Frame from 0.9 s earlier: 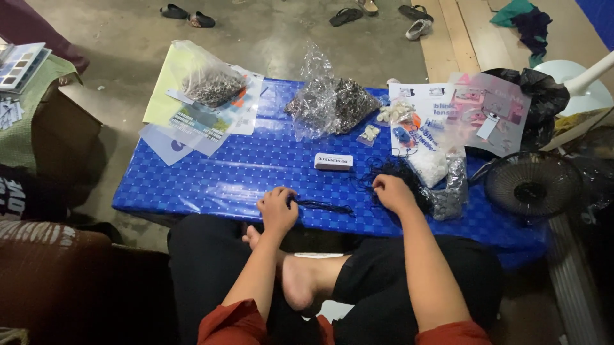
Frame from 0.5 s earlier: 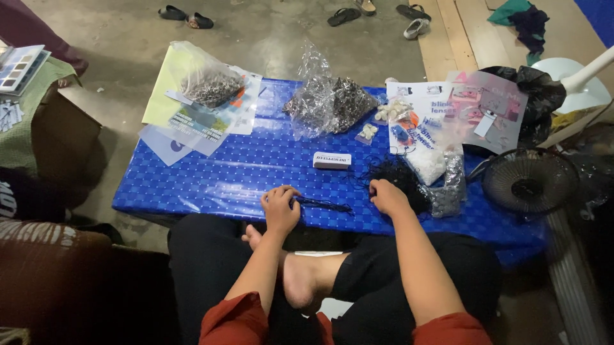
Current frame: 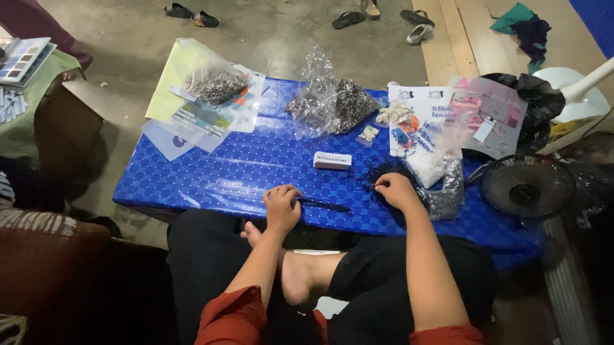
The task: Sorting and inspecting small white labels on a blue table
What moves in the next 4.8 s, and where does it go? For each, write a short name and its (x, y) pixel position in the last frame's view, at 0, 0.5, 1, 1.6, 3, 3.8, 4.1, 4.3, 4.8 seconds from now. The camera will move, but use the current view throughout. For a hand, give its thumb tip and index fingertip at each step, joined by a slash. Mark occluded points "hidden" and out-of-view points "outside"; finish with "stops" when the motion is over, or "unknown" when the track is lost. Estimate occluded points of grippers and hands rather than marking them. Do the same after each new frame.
thin black tag string: (375, 186) (393, 182) (378, 175) (380, 176) (320, 201) hidden hidden hidden hidden
left hand: (295, 202)/(300, 199) (328, 196)/(334, 190) (376, 175)/(379, 171) (375, 179)/(377, 175) (290, 196)/(293, 194) (291, 199)/(296, 196) (291, 201)/(296, 197) (298, 201)/(305, 196) (363, 187)/(365, 181)
right hand: (376, 187)/(376, 187) (396, 183)/(394, 179) (380, 179)/(377, 175) (385, 177)/(382, 174) (347, 202)/(346, 202) (380, 189)/(375, 183) (369, 197)/(368, 193) (368, 193)/(367, 192) (372, 183)/(373, 178)

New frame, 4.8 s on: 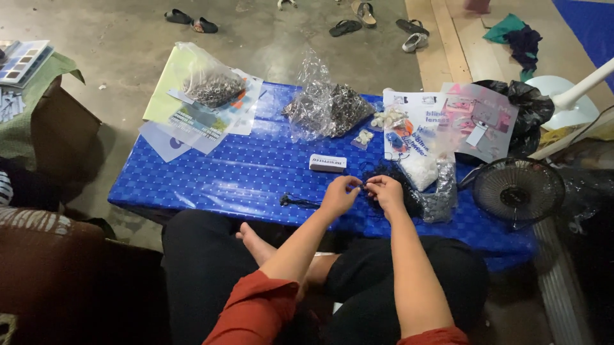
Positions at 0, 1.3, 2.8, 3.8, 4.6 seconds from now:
thin black tag string: (363, 186) (315, 205) hidden hidden hidden
thin black tag string: hidden hidden (358, 190) (313, 205) hidden
left hand: (358, 189)/(360, 183) (283, 199)/(282, 199) (355, 192)/(358, 188) (286, 204)/(288, 202) (340, 198)/(344, 195)
right hand: (367, 185)/(368, 180) (346, 205)/(344, 205) (359, 189)/(358, 188) (337, 210)/(339, 210) (356, 198)/(358, 196)

